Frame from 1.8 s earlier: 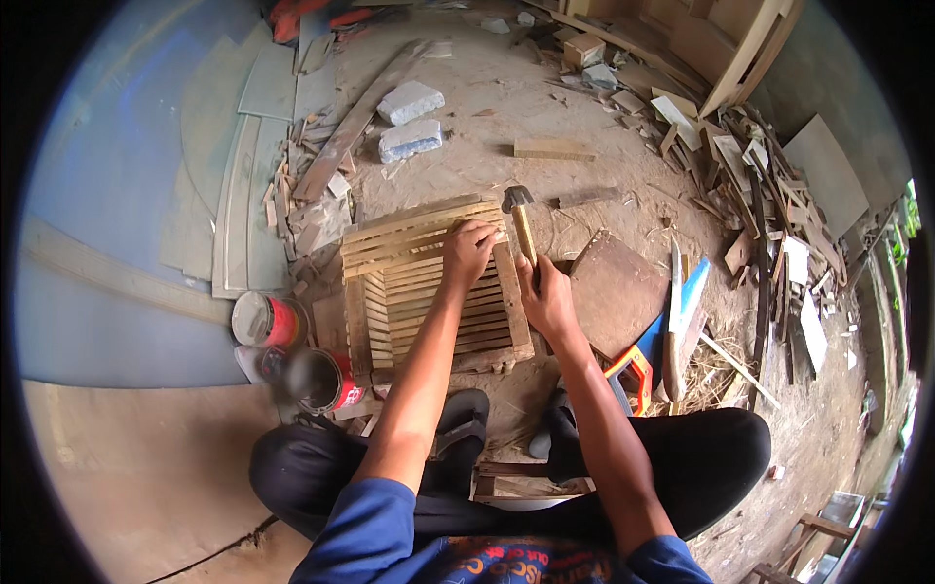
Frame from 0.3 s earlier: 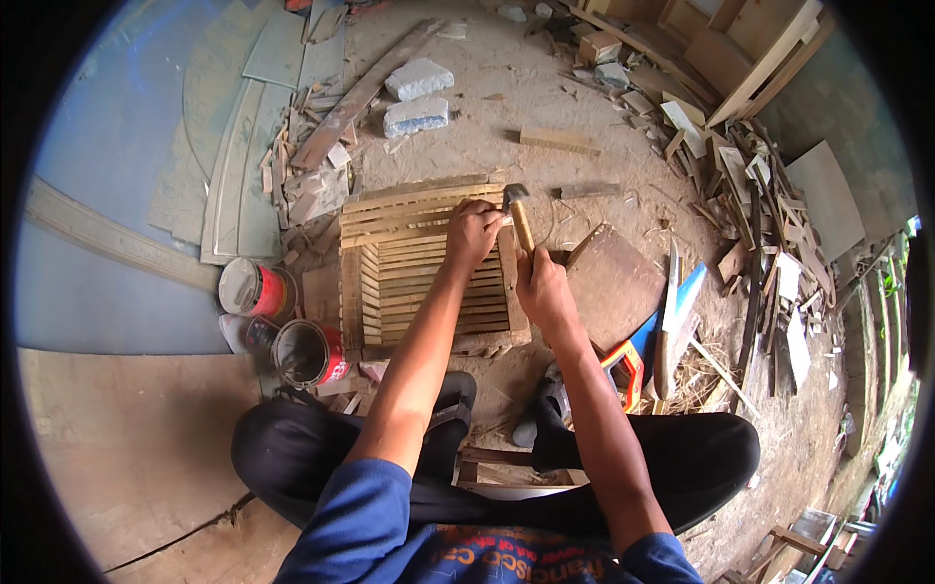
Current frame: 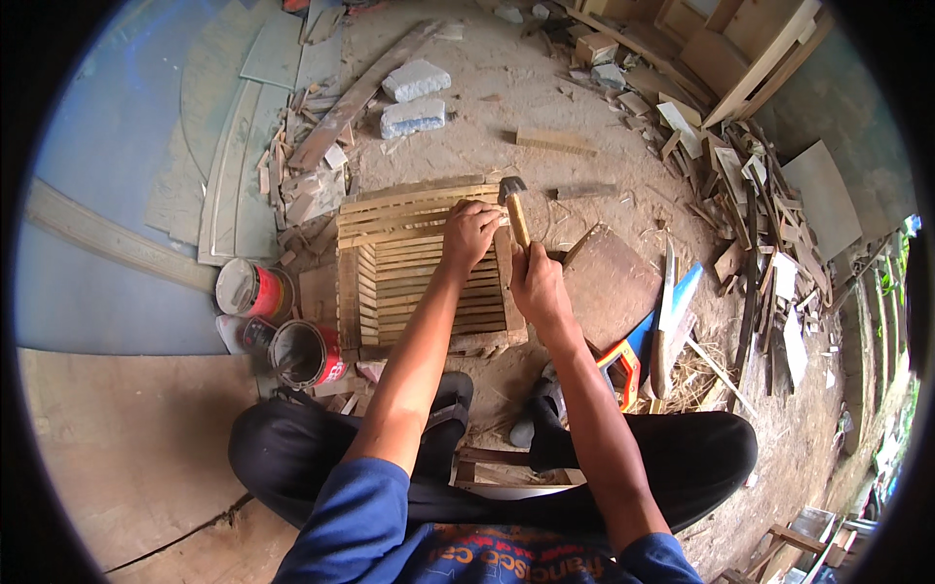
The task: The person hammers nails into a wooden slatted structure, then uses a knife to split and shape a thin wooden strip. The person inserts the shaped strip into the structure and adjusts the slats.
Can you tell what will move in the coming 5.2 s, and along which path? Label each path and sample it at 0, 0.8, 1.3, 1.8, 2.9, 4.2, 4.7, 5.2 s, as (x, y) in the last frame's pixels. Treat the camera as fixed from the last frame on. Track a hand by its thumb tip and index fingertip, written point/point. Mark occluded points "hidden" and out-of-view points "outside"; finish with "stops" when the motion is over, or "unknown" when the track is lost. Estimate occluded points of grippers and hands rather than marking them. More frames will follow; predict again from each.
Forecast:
right hand: (517, 251)/(529, 260) (518, 253)/(529, 261) (524, 264)/(534, 273) (522, 254)/(532, 260) (523, 247)/(535, 252) (525, 268)/(535, 273) (526, 258)/(537, 263) (523, 257)/(535, 265)

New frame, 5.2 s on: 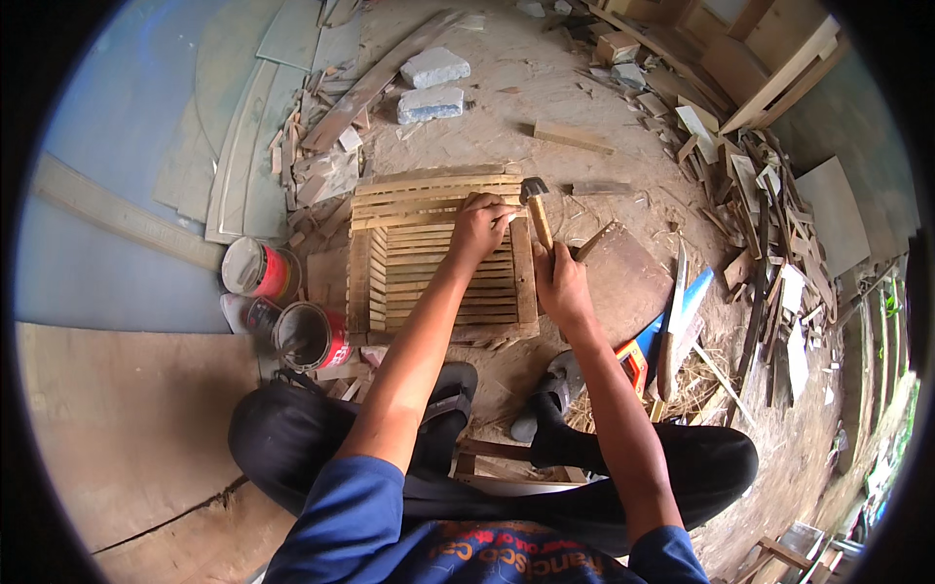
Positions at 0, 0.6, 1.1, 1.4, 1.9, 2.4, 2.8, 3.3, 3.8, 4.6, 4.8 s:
claw hammer with wooden handle: (539, 218) (539, 211) (536, 217) (535, 213) (545, 215) (540, 221) (548, 222) (543, 214) (541, 216) (610, 252) (615, 266)
left hand: (506, 214)/(515, 207) (510, 215)/(518, 208) (509, 215)/(513, 210) (510, 216)/(511, 210) (510, 218)/(509, 214) (510, 215)/(509, 210) (507, 216)/(506, 213) (510, 218)/(507, 217) (508, 218)/(505, 216) (508, 216)/(507, 213) (541, 237)/(540, 232)
right hand: (540, 250)/(551, 259) (540, 250)/(550, 254) (540, 252)/(552, 255) (541, 251)/(555, 253) (546, 253)/(557, 256) (542, 254)/(556, 254) (549, 257)/(560, 259) (548, 254)/(562, 252) (543, 256)/(556, 256) (599, 281)/(610, 276) (601, 306)/(618, 287)

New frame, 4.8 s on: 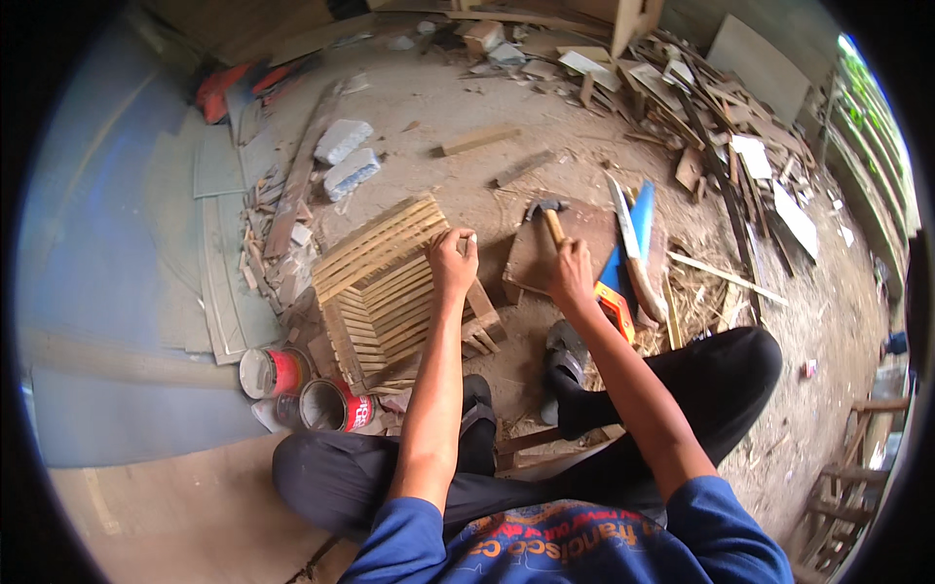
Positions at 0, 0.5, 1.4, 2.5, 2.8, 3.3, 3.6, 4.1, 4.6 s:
claw hammer with wooden handle: (554, 226) (564, 247) stops
small black plastic bag: hidden (744, 451) (694, 451) (698, 452) (705, 455) (716, 457) (716, 457) (707, 451) (694, 452)
left hand: (470, 237)/(468, 233) (664, 264)/(663, 260) (720, 404)/(717, 401) (722, 408)/(719, 404) (729, 412)/(728, 407) (722, 291)/(720, 277) (650, 285)/(652, 290) (737, 393)/(736, 396) (726, 396)/(724, 399)
right hand: (560, 268)/(567, 243) (720, 294)/(736, 281) (676, 448)/(683, 444) (684, 452)/(680, 452) (697, 452)/(694, 451) (724, 297)/(716, 291) (674, 312)/(679, 295) (692, 441)/(709, 468) (672, 462)/(687, 454)

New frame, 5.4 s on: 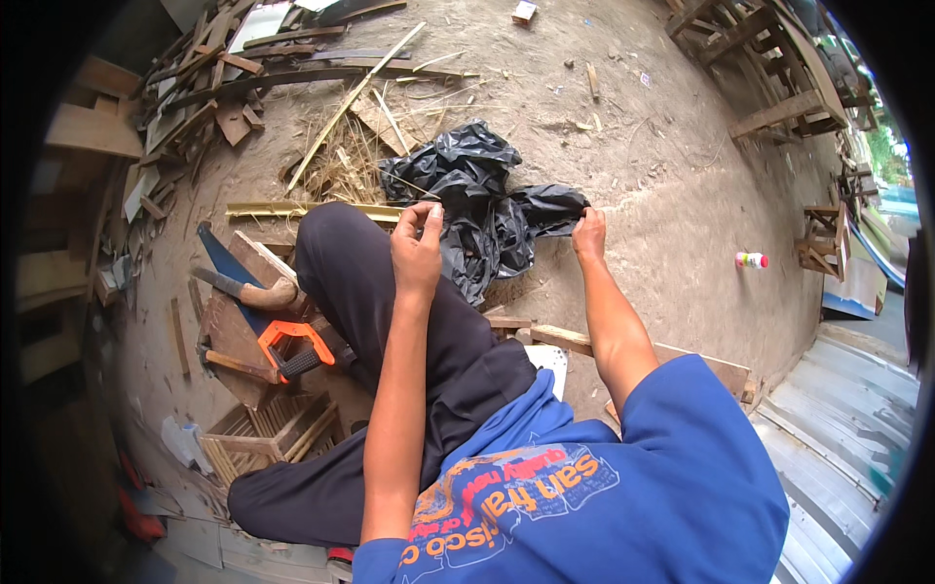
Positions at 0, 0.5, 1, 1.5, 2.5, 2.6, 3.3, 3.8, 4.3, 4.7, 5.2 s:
claw hammer with wooden handle: (234, 364) (234, 364) (234, 364) (234, 364) (234, 364) (234, 364) (234, 364) (231, 345) (237, 416) (225, 458) (265, 516)
wooden slatted crate: (269, 438) (269, 438) (269, 438) (269, 438) (269, 438) (269, 438) (269, 438) (269, 438) (279, 468) (275, 482) (269, 479)
small black plastic bag: (552, 209) (537, 213) (558, 216) (551, 212) (287, 176) (276, 183) (250, 206) stops
left hand: (436, 209)/(440, 208) (443, 209)/(445, 209) (442, 214)/(444, 216) (443, 211)/(443, 211) (191, 404)/(193, 395) (201, 426)/(203, 417) (238, 451)/(241, 445) (281, 527)/(285, 527) (307, 529)/(312, 525) (295, 538)/(296, 531) (284, 519)/(285, 519)
right hand: (579, 221)/(580, 210) (539, 245)/(533, 232) (571, 231)/(580, 211) (560, 222)/(556, 211) (290, 161)/(282, 156) (277, 167)/(270, 164) (235, 312)/(227, 302) (257, 352)/(254, 339) (270, 427)/(267, 411) (258, 458)/(247, 449) (276, 495)/(262, 501)

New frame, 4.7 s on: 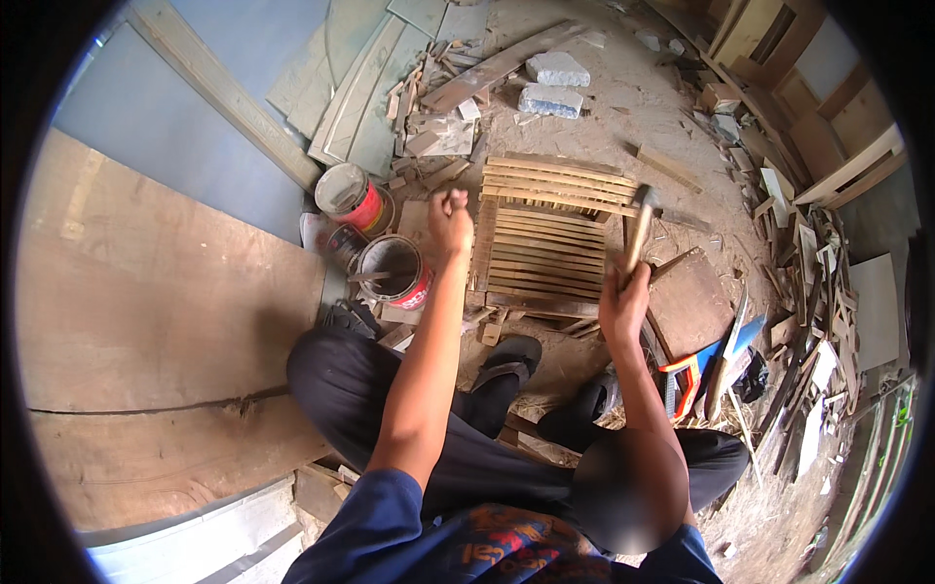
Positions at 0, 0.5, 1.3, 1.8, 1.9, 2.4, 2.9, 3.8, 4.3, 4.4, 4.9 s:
claw hammer with wooden handle: (638, 231) (513, 181) (519, 179) (519, 181) (519, 181) (517, 181) (518, 181) (507, 178) (505, 196) stops
left hand: (454, 189)/(457, 193) (489, 196)/(485, 196) (486, 185)/(480, 182) stops
right hand: (613, 269)/(627, 263) (533, 222)/(534, 196) (533, 221)/(540, 201) (534, 220)/(539, 200) (534, 219)/(539, 200) (532, 220)/(535, 201) (533, 215)/(537, 203) (527, 226)/(530, 205) (505, 231)/(520, 235) (510, 226)/(525, 232) (510, 226)/(525, 231)

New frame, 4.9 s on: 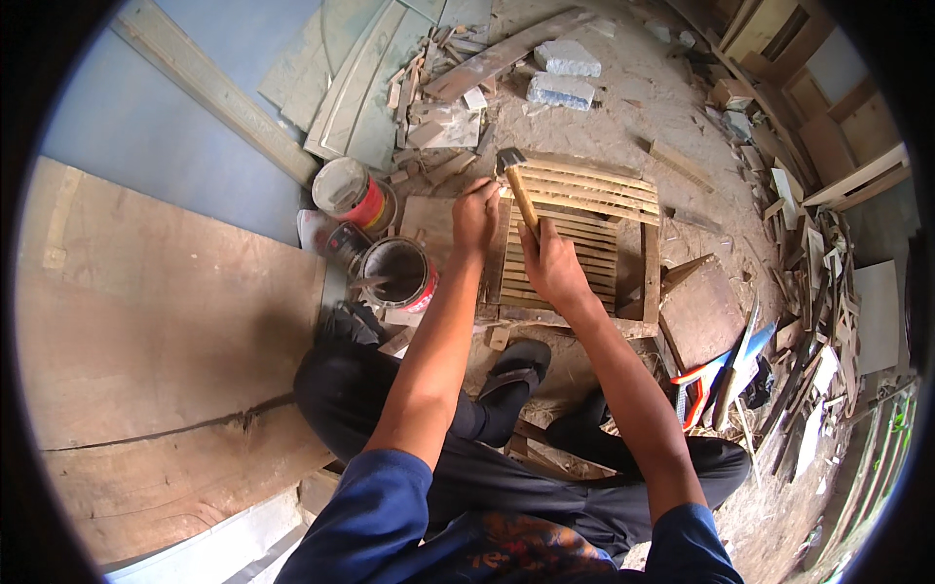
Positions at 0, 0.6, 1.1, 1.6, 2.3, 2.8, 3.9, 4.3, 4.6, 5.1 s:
left hand: (496, 190)/(497, 182) (497, 189)/(498, 182) (497, 189)/(497, 183) (498, 191)/(499, 183) (496, 189)/(496, 182) (495, 181)/(494, 196) (494, 183)/(493, 196) (497, 179)/(496, 196) (482, 182)/(485, 201) (477, 185)/(481, 207)
right hand: (524, 233)/(539, 238) (525, 233)/(541, 233) (527, 232)/(542, 240) (522, 235)/(538, 237) (532, 233)/(545, 247) (528, 234)/(540, 246) (528, 235)/(537, 245) (535, 240)/(545, 250) (532, 236)/(537, 246) (537, 246)/(546, 263)

